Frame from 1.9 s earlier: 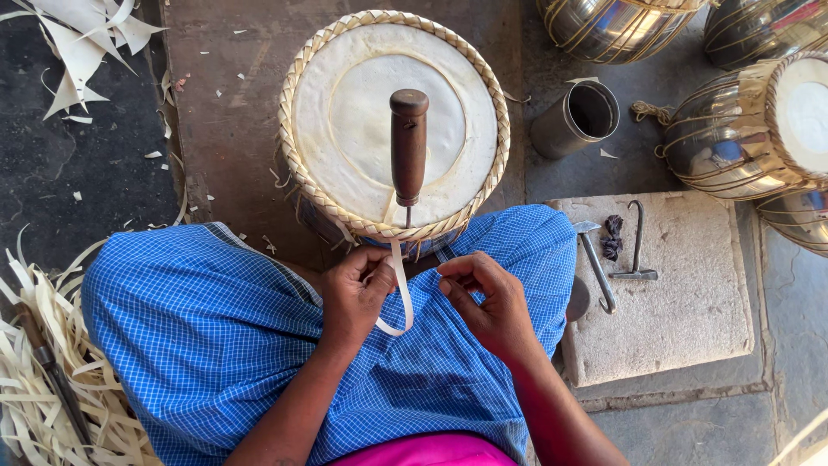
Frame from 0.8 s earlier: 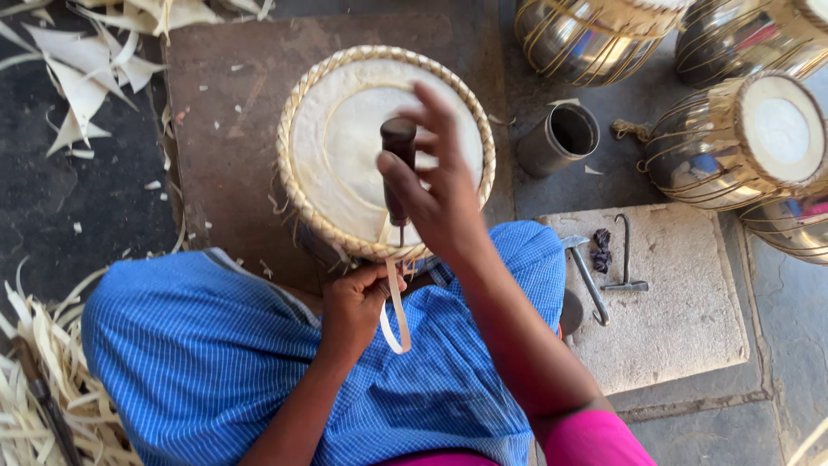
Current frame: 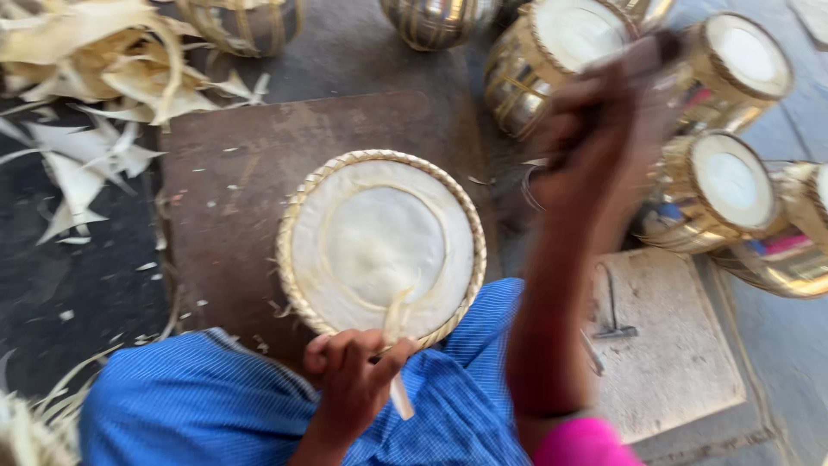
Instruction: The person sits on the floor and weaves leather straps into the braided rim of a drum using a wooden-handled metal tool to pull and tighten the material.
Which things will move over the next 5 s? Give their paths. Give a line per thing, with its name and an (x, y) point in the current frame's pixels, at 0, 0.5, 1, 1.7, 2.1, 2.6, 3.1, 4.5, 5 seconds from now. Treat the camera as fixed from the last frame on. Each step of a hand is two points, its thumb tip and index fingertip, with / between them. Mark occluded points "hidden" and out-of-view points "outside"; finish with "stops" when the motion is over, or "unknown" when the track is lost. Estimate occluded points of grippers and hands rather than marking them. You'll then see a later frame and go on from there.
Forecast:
drum with braided rim: (382, 251) (377, 232) (378, 237) (377, 232) (370, 232) (358, 248) (355, 254) (367, 253) (366, 253)
wooden-handled metal awl: (608, 110) (427, 406) (427, 406) (427, 406) (427, 406) (427, 406) (470, 380) (458, 329) (527, 399)
long pale leather strap: (399, 388) (399, 388) (425, 282) (465, 257) (412, 344) (449, 351) (422, 241) stops
left hand: (398, 348)/(414, 339) (409, 348)/(388, 311) (390, 330)/(387, 312) (399, 330)/(392, 315) (400, 331)/(387, 334) (398, 345)/(396, 336) (401, 349)/(401, 333) (403, 366)/(396, 351) (398, 364)/(396, 354)
right hand: (628, 44)/(587, 48) (434, 371)/(424, 350) (479, 247)/(471, 240) (404, 330)/(400, 310) (398, 292)/(405, 289) (409, 292)/(407, 286) (427, 415)/(412, 394) (493, 365)/(498, 338) (568, 444)/(509, 389)

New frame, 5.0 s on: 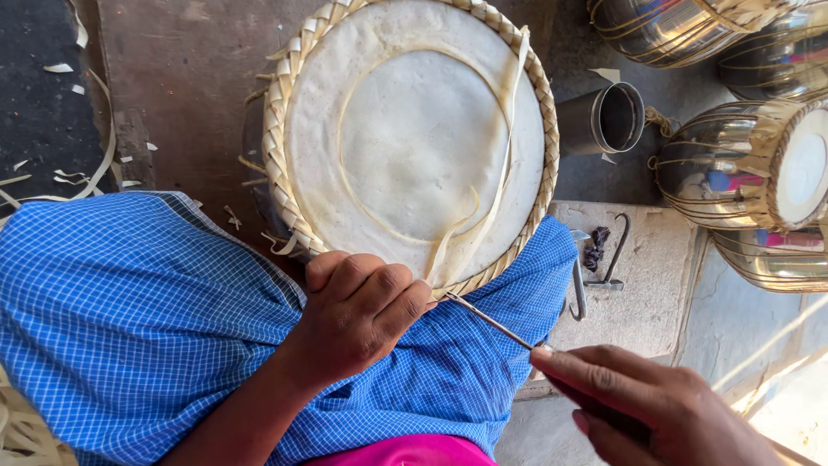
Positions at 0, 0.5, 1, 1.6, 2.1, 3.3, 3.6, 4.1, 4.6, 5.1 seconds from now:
wooden-handled metal awl: (556, 369) (487, 362) (451, 352) (451, 352) (435, 328) (488, 323) (506, 322) (483, 321) (494, 333) (600, 318)
short pale leather strap: (449, 236) (449, 236) (454, 269) (459, 302) (439, 269) (435, 263) (460, 286) (461, 302) (456, 304) (466, 319)
left hand: (422, 300)/(426, 292) (440, 303)/(437, 286) (461, 265)/(463, 258) (464, 319)/(459, 315) (446, 264)/(427, 257) (448, 281)/(431, 270) (430, 294)/(435, 276) (440, 289)/(427, 271) (436, 295)/(429, 284) (432, 297)/(423, 280)
right hand: (587, 423)/(545, 359) (509, 392)/(487, 337) (500, 342)/(479, 306) (477, 333)/(462, 299) (423, 360)/(432, 296) (489, 342)/(489, 314) (484, 321)/(476, 316) (495, 309)/(469, 325) (493, 310)/(474, 326) (583, 344)/(595, 311)

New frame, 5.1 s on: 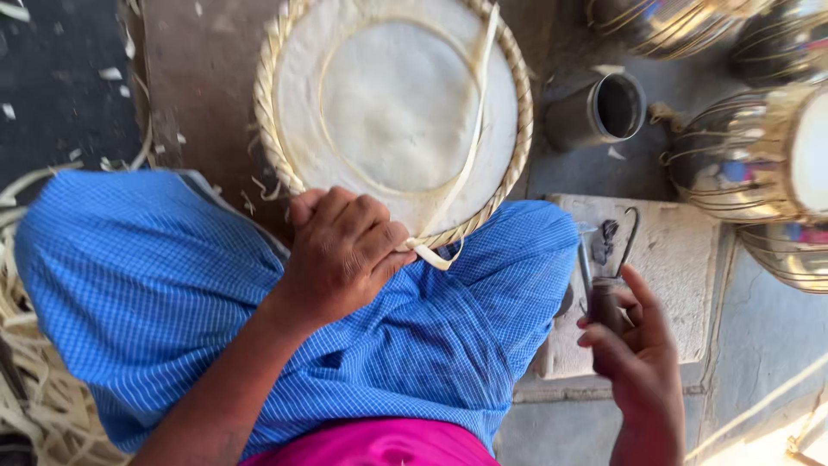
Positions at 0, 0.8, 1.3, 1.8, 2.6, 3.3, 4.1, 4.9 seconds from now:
wooden-handled metal awl: (603, 304) (575, 202) (482, 212) (541, 325) (444, 318) (463, 334) (463, 334) (449, 321)
long pale leather strap: (477, 123) (477, 123) (477, 123) (477, 123) (477, 123) (501, 290) (463, 263) (458, 192)
left hand: (414, 260)/(403, 240) (433, 261)/(428, 238) (438, 264)/(426, 243) (435, 262)/(425, 252) (453, 206)/(436, 184) (471, 209)/(480, 192) (464, 266)/(467, 258) (427, 223)/(413, 220)
right hand: (583, 328)/(597, 297) (663, 180)/(714, 132) (547, 258)/(588, 208) (558, 371)/(544, 308) (459, 328)/(445, 285) (509, 331)/(491, 318) (493, 295)/(509, 254) (442, 321)/(438, 276)

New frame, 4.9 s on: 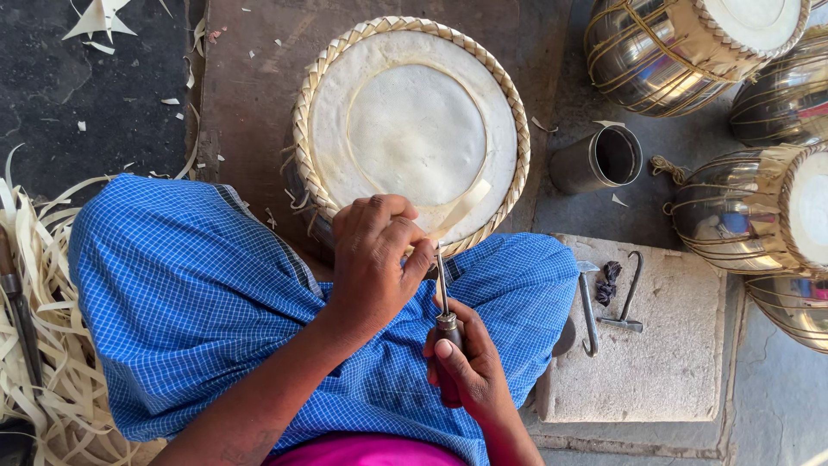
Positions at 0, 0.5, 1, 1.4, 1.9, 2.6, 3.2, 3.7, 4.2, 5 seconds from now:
drum with braided rim: (409, 140) (408, 139) (412, 137) (414, 139) (408, 144) (410, 138) (382, 107) (385, 99) (383, 97) (393, 111)
wooden-handled metal awl: (448, 339) (724, 457) (514, 347) (515, 343) (482, 303) (516, 359) (482, 236) (463, 136) (477, 124) (436, 195)
long pale leather strap: (459, 211) (443, 245) (477, 287) (501, 311) (459, 268) (471, 292) (381, 3) outside stops
left hand: (431, 242)/(419, 238) (426, 257)/(419, 237) (428, 243)/(425, 221) (413, 270)/(430, 239) (412, 258)/(408, 241) (404, 215)/(414, 202) (384, 23)/(347, 47) (423, 58)/(387, 31) (433, 72)/(381, 46) (434, 100)/(408, 89)
right hand: (441, 341)/(440, 299) outside (524, 296)/(530, 290) (504, 299)/(484, 281) (457, 277)/(445, 283) (557, 298)/(541, 284) (489, 264)/(489, 222) (462, 180)/(477, 130) (482, 166)/(484, 111) (416, 230)/(449, 174)

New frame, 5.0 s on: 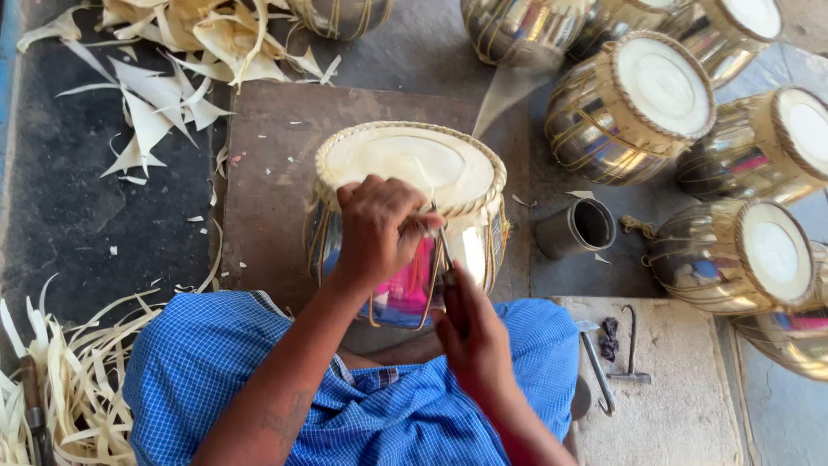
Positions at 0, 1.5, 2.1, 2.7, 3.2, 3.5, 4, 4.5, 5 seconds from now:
drum with braided rim: (408, 220) (441, 247) (434, 243) stops
wooden-handled metal awl: (453, 287) (473, 378) (473, 378) (473, 378) (473, 378) (473, 378) (473, 378) (473, 378) (472, 369)
long pale leather strap: (498, 97) (621, 322) (488, 327) (487, 327) (486, 329) (485, 331) (489, 326) (487, 328) (543, 349)
left hand: (446, 214)/(422, 205) (471, 333)/(475, 319) (476, 333)/(466, 327) (481, 337)/(469, 331) (483, 349)/(473, 334) (486, 343)/(474, 326) (481, 334)/(472, 324) (483, 332)/(472, 322) (484, 332)/(479, 311)
right hand: (436, 318)/(459, 266) (488, 349)/(488, 326) (503, 325)/(503, 313) (499, 332)/(501, 318) (497, 333)/(497, 317) (489, 337)/(492, 317) (501, 330)/(511, 296) (486, 333)/(502, 295) (467, 392)/(491, 360)

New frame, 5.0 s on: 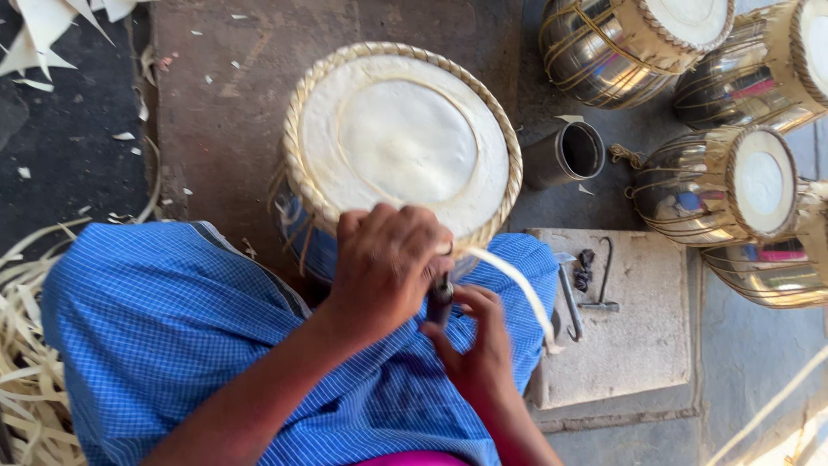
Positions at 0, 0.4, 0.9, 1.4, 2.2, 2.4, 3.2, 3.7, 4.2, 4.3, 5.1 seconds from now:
drum with braided rim: (399, 155) (405, 149) (419, 156) (417, 147) (391, 151) (396, 146) (391, 141) (407, 151) (409, 172) (412, 170) (403, 162)
wooden-handled metal awl: (440, 298) (453, 253) (489, 252) (461, 266) (513, 287) (512, 269) (477, 252) (472, 270) (470, 289) stops
long pale leather strap: (515, 277) (530, 218) (549, 245) (548, 240) (417, 50) (426, 87) (424, 38) (450, 73) (491, 363) (452, 329) (427, 213)
left hand: (453, 260)/(448, 237) (439, 178)/(443, 152) (439, 235)/(453, 221) (431, 227)/(447, 207) (425, 155)/(409, 154) (435, 152)/(416, 150) (431, 152)/(417, 152) (439, 200)/(429, 197) (425, 268)/(431, 263) (424, 267)/(427, 260) (442, 267)/(446, 243)
right hand: (434, 321)/(461, 289) (438, 304)/(447, 276) (446, 253)/(463, 247) (432, 267)/(456, 264) (487, 315)/(504, 268) (477, 294)/(496, 248) (468, 277)/(469, 234) (425, 301)/(447, 251) (463, 270)/(425, 295) (443, 287)/(421, 287) (452, 271)/(443, 259)

